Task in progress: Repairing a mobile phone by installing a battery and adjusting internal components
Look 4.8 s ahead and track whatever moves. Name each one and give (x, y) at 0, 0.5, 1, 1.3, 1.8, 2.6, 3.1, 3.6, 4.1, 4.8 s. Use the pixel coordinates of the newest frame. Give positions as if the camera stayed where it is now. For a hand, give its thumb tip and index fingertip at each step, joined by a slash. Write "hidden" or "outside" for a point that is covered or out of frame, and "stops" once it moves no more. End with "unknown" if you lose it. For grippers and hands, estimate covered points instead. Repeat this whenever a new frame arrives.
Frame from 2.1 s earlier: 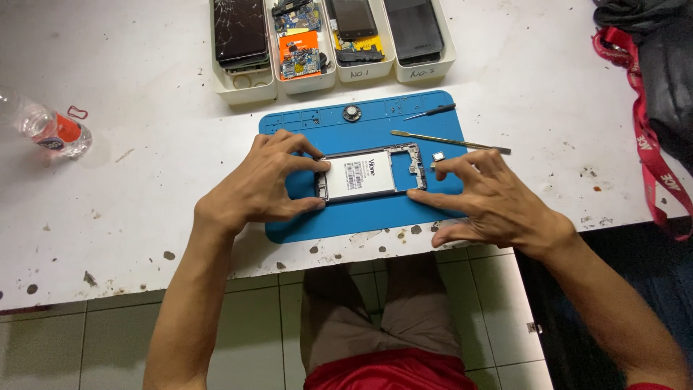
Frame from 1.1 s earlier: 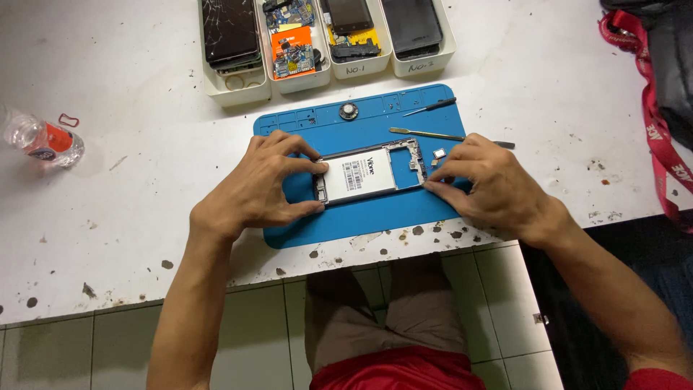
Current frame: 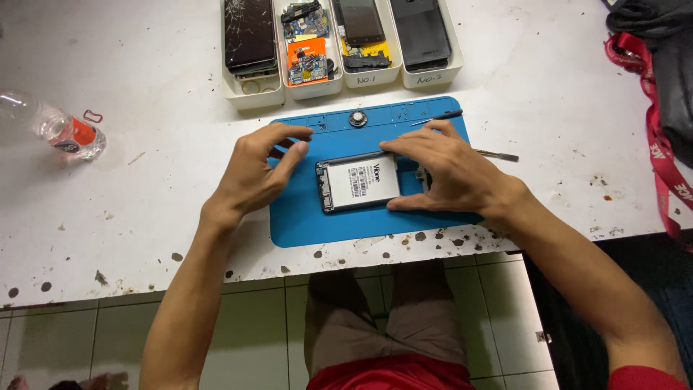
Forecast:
phone frame with white battery: (371, 181) (374, 182) (375, 182) (373, 182) (373, 185) (375, 186) (378, 185) (377, 184) (381, 170) (371, 197)
left hand: (301, 141)/(314, 130) (321, 178)/(328, 161) (301, 140)/(294, 144) (315, 163)/(323, 147) (315, 170)/(327, 162) (294, 127)/(288, 168) (341, 215)/(348, 160) (337, 215)/(348, 160) (332, 179)/(332, 121) (351, 155)/(361, 128)
right hand: (389, 207)/(383, 150) (392, 203)/(385, 149) (394, 205)/(387, 150) (396, 205)/(387, 150) (395, 208)/(386, 152) (398, 210)/(388, 152) (396, 208)/(391, 151) (394, 211)/(387, 150) (385, 200)/(406, 142) (393, 205)/(407, 133)

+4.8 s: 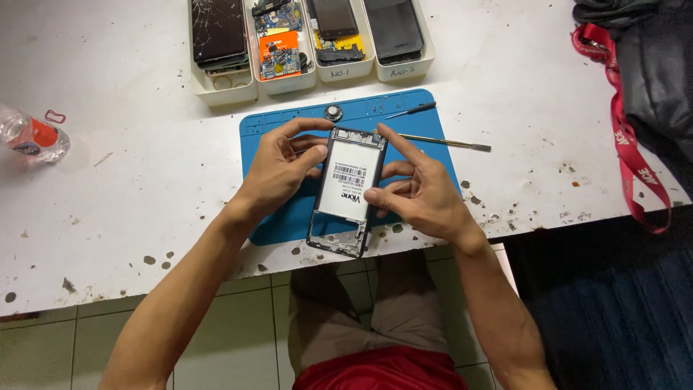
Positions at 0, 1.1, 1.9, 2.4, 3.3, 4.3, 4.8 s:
small silver module with flex cable: hidden hidden (406, 157) (406, 157) (357, 126) (342, 138) (344, 133)
left hand: (325, 149)/(334, 122) (355, 152)/(378, 137) (270, 158)/(267, 156) (306, 225)/(308, 158) (306, 221)/(307, 161) (308, 220)/(305, 167) (306, 217)/(310, 170)
right hand: (368, 199)/(380, 126) (383, 208)/(386, 136) (400, 190)/(406, 153) (437, 152)/(438, 140) (371, 122)/(361, 102) (363, 135)/(346, 119) (374, 212)/(369, 157)

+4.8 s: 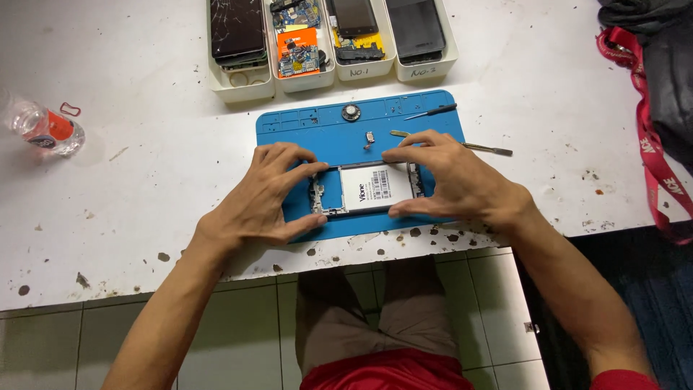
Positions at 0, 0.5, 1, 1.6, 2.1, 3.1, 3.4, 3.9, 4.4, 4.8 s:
left hand: (323, 219)/(328, 171) (324, 219)/(327, 170) (327, 221)/(326, 170) (325, 220)/(326, 170) (292, 157)/(301, 151) (305, 211)/(306, 155) (317, 217)/(311, 171) (325, 222)/(319, 171) stops
right hand: (393, 215)/(389, 159) (372, 207)/(371, 155) (375, 208)/(376, 160) (403, 207)/(403, 158) (478, 145)/(459, 150) (421, 209)/(421, 160) (407, 209)/(407, 157) (406, 209)/(404, 157) (382, 214)/(380, 171) (368, 211)/(364, 169)

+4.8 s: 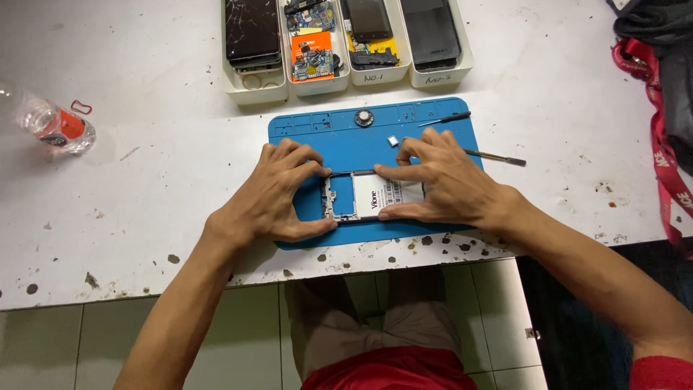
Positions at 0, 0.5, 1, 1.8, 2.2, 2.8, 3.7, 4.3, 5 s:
left hand: (336, 226)/(330, 179) (338, 227)/(330, 179) (334, 227)/(329, 181) (333, 226)/(327, 180) (334, 227)/(329, 179) (332, 226)/(326, 179) (358, 174)/(365, 173) (339, 151)/(316, 169) (331, 225)/(325, 159)
right hand: (380, 216)/(377, 174) (347, 228)/(345, 177) (343, 228)/(343, 177) (383, 224)/(379, 170) (389, 225)/(383, 173) (402, 238)/(386, 173) (442, 130)/(448, 132) (450, 132)/(461, 134) (420, 215)/(410, 151)

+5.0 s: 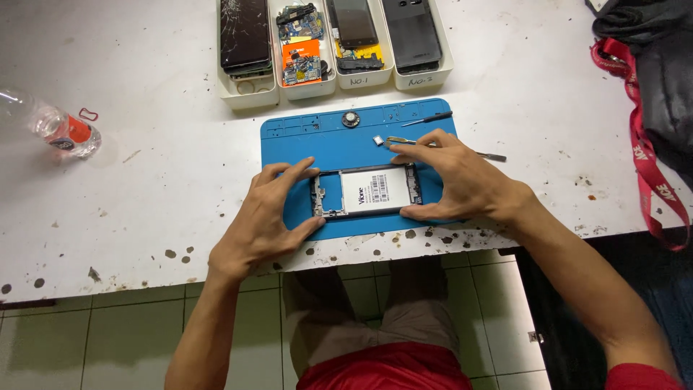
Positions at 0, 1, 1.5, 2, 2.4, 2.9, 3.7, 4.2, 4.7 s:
left hand: (319, 222)/(313, 159) (321, 221)/(309, 158) (295, 155)/(303, 154) (321, 180)/(326, 164) (298, 137)/(301, 138) (292, 139)/(291, 137) (305, 179)/(321, 161) (327, 205)/(338, 151) (327, 203)/(336, 147)
right hand: (404, 211)/(394, 150) (363, 222)/(358, 152) (368, 209)/(360, 151) stops

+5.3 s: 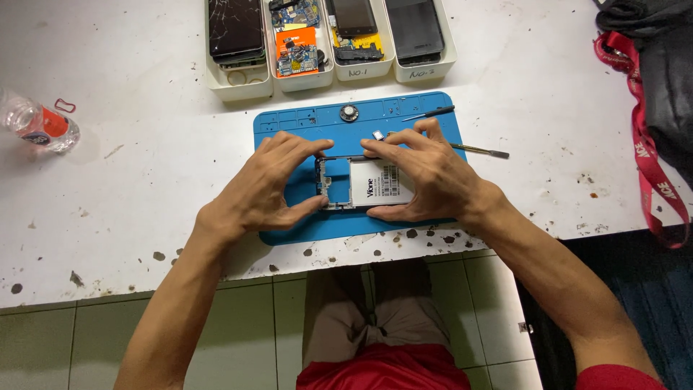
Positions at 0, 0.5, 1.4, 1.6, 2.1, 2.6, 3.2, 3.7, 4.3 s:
left hand: (324, 200)/(334, 142) (317, 223)/(327, 210) (318, 207)/(325, 209) (318, 208)/(324, 210) (322, 220)/(325, 215) (340, 222)/(337, 168) (343, 223)/(340, 169) (340, 221)/(340, 167) (341, 223)/(339, 163)
right hand: (370, 208)/(361, 142) (370, 208)/(360, 140) (379, 225)/(363, 166) (377, 229)/(362, 175) (375, 167)/(368, 166) (352, 168)/(353, 164) (357, 166)/(359, 161) (416, 186)/(413, 180) (378, 220)/(363, 212)

